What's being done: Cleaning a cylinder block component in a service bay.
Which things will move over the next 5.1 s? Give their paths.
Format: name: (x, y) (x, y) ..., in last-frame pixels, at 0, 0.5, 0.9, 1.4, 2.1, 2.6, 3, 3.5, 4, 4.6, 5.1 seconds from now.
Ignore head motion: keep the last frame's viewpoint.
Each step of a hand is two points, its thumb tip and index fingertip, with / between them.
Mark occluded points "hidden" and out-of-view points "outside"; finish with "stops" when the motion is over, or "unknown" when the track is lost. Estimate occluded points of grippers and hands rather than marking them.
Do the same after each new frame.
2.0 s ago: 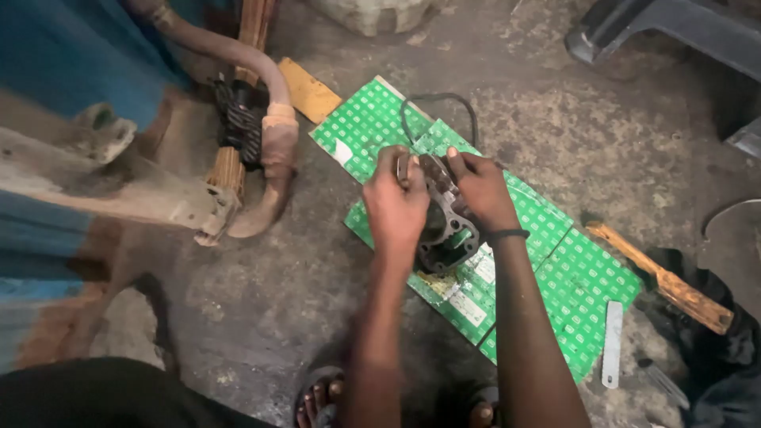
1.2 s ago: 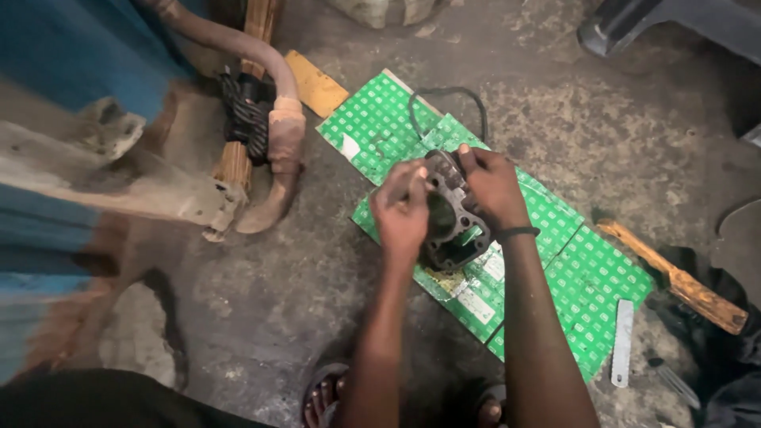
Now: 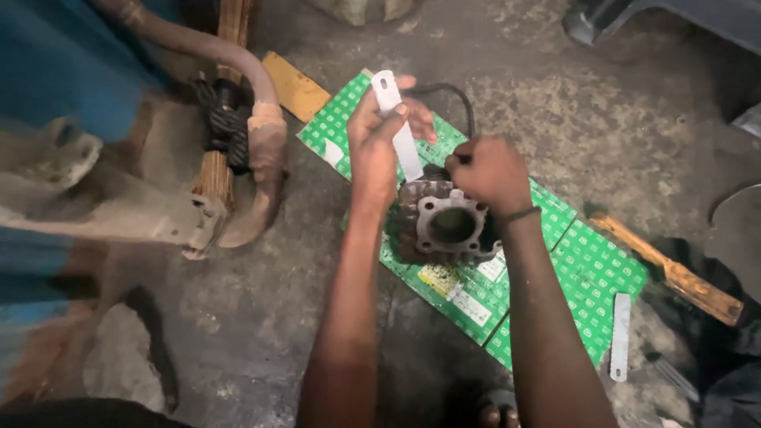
finned metal cylinder block: (448, 221) (457, 213) (461, 211) (459, 209) (458, 210) (459, 209) (460, 210) (466, 209) stops
flat silver metal blade: (397, 125) (372, 133) (376, 121) (415, 132) (419, 135) (409, 123) (401, 112) hidden hidden (419, 113) (425, 127)
left hand: (404, 104)/(410, 84) (351, 90)/(377, 119) (357, 83)/(379, 117) (406, 81)/(427, 86) (384, 73)/(404, 118) (431, 90)/(437, 119) (399, 76)/(419, 111) (451, 86)/(458, 110) (435, 90)/(448, 114) (424, 72)/(442, 103) (422, 80)/(443, 111)
right hand: (451, 161)/(454, 157) (450, 153)/(458, 146) (454, 147)/(461, 142) (454, 148)/(461, 141) (454, 148)/(464, 146) (454, 150)/(465, 147) (456, 148)/(469, 148) (466, 149)/(476, 151) (464, 147)/(475, 147) stops

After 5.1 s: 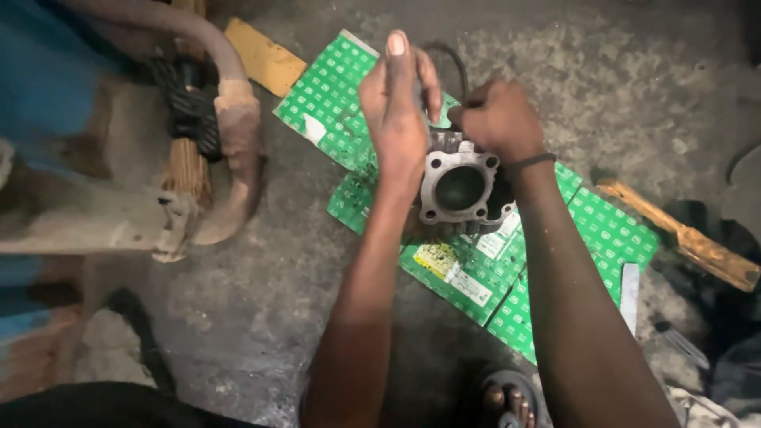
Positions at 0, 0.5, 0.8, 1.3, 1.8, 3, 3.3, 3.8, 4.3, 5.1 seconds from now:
finned metal cylinder block: (460, 184) (456, 183) (454, 183) (461, 184) (453, 177) (444, 183) (445, 181) (464, 186) (444, 192) (444, 192)
flat silver metal blade: (399, 96) (407, 109) (406, 109) (404, 108) (404, 82) hidden hidden hidden hidden (374, 195)
left hand: (392, 36)/(421, 74) (377, 4)/(398, 54) (411, 5)/(420, 78) outside/(373, 74) (396, 13)/(385, 72) (382, 128)/(370, 130) (379, 119)/(389, 135) (423, 106)/(433, 133) (456, 111)/(454, 60) (478, 287)/(472, 256)
right hand: (456, 114)/(467, 110) (458, 111)/(468, 110) (456, 113)/(467, 107) (459, 111)/(470, 104) (454, 105)/(463, 99) (475, 99)/(474, 105) (627, 190)/(634, 196) (680, 339)/(706, 355) (646, 194)/(670, 162) (592, 150)/(588, 142)

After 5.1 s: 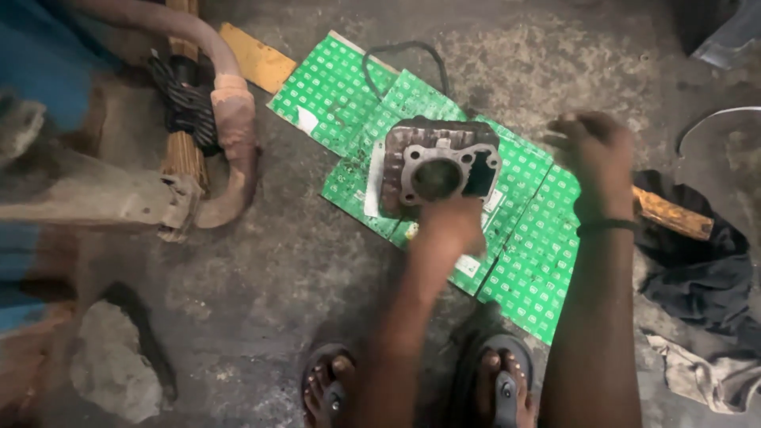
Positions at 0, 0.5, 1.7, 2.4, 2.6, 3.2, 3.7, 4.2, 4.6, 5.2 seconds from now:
dark gray-handled screwdriver: hidden hidden (360, 136) (361, 50) (369, 49) (390, 46) hidden hidden hidden hidden
left hand: (478, 253)/(470, 227) (509, 319)/(515, 304) (350, 117)/(358, 94) (337, 11)/(362, 61) (374, 39)/(391, 85) outside/(375, 55) (421, 23)/(419, 68) (414, 0)/(410, 56) (435, 28)/(433, 72) (436, 28)/(444, 51)
right hand: (566, 121)/(562, 116) (521, 119)/(519, 118) (458, 92)/(467, 87) (446, 79)/(462, 103) (448, 77)/(464, 101) (452, 84)/(467, 106) (459, 88)/(470, 109) (456, 80)/(469, 103) (455, 83)/(466, 105) (452, 86)/(463, 107)

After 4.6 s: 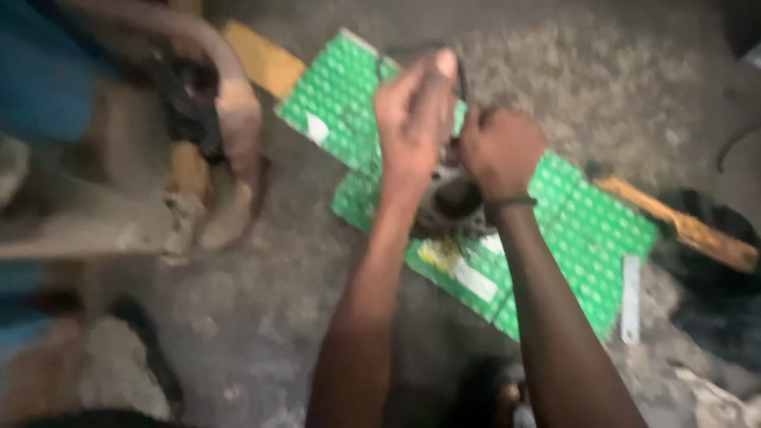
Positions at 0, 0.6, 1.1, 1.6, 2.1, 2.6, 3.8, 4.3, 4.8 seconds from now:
finned metal cylinder block: (454, 194) (456, 193) (453, 193) (453, 188) (460, 183) (463, 178) (457, 181) (465, 188) (459, 180)
dark gray-handled screwdriver: hidden hidden hidden (395, 116) hidden hidden (414, 61) (424, 65) (425, 60)
left hand: (446, 66)/(443, 113) (446, 67)/(456, 89) (447, 72)/(441, 117) (400, 82)/(412, 88) (362, 15)/(386, 68) (413, 27)/(424, 71) (445, 30)/(448, 67) (459, 35)/(454, 70) (459, 36)/(444, 76)
right hand: (470, 106)/(483, 126) (467, 109)/(480, 129) (464, 108)/(479, 130) (476, 104)/(487, 124) (471, 97)/(486, 110) (467, 89)/(484, 106) (468, 99)/(485, 114) (473, 102)/(487, 118) (464, 89)/(483, 111)

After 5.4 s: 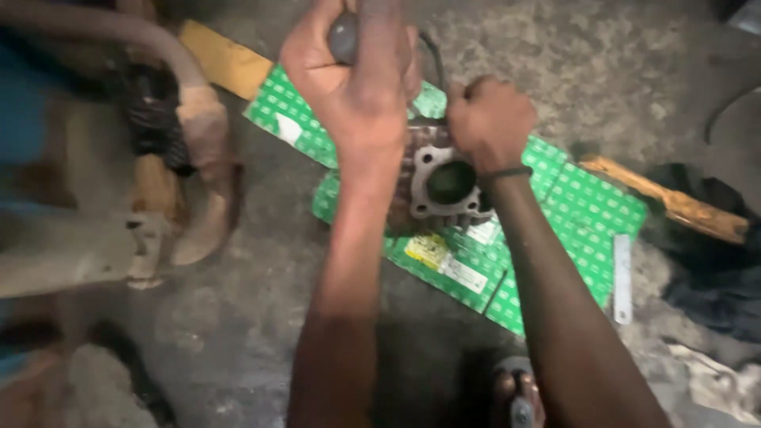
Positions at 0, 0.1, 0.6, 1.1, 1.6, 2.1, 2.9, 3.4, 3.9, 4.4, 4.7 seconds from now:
finned metal cylinder block: (444, 176) (447, 174) (446, 170) (451, 171) (443, 170) (444, 175) (445, 169) (459, 169) (452, 174) (449, 175) (443, 172)
dark gray-handled screwdriver: (348, 42) (409, 53) (350, 30) (423, 55) (359, 49) (375, 81) (366, 111) (386, 116) (404, 122) hidden hidden
left hand: (401, 3)/(411, 27) (426, 20)/(422, 61) outside/(392, 43) (464, 25)/(455, 75) outside/(425, 39) (404, 32)/(396, 84) (365, 63)/(386, 114) (389, 54)/(410, 109) (406, 72)/(426, 120) (414, 70)/(435, 115) (449, 84)/(460, 123)
right hand: (451, 84)/(473, 105) (453, 80)/(474, 100) (459, 78)/(475, 95) (454, 72)/(473, 102) (457, 72)/(475, 94) (452, 84)/(466, 105) (482, 88)/(460, 109) (495, 97)/(464, 113) (491, 103)/(461, 116) (520, 83)/(465, 107) (531, 89)/(471, 107)

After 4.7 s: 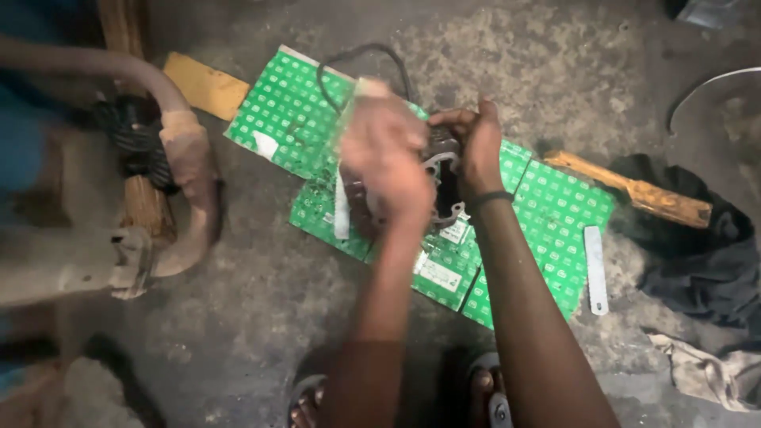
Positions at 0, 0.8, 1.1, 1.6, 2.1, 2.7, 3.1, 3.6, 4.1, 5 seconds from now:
finned metal cylinder block: (415, 181) (408, 183) (420, 180) (411, 186) (417, 176) (424, 182) (422, 189) (410, 173) (411, 170) (428, 158)
dark gray-handled screwdriver: hidden hidden hidden hidden (383, 138) (381, 133) (338, 146) (363, 142) (368, 129) (379, 105)
left hand: (382, 98)/(403, 133) (396, 93)/(415, 127) (338, 80)/(380, 125) (405, 94)/(430, 121) (392, 99)/(412, 121) (402, 104)/(393, 113) (362, 114)/(348, 133) (381, 136)/(326, 86) (408, 118)/(397, 107) (399, 94)/(380, 83)
right hand: (490, 96)/(436, 117) (497, 104)/(446, 121) (502, 98)/(450, 116) (505, 104)/(460, 115) (506, 100)/(461, 115) (513, 120)/(469, 126) (488, 143)/(455, 139) (452, 102)/(445, 142) (451, 101)/(449, 146) (479, 97)/(459, 145)

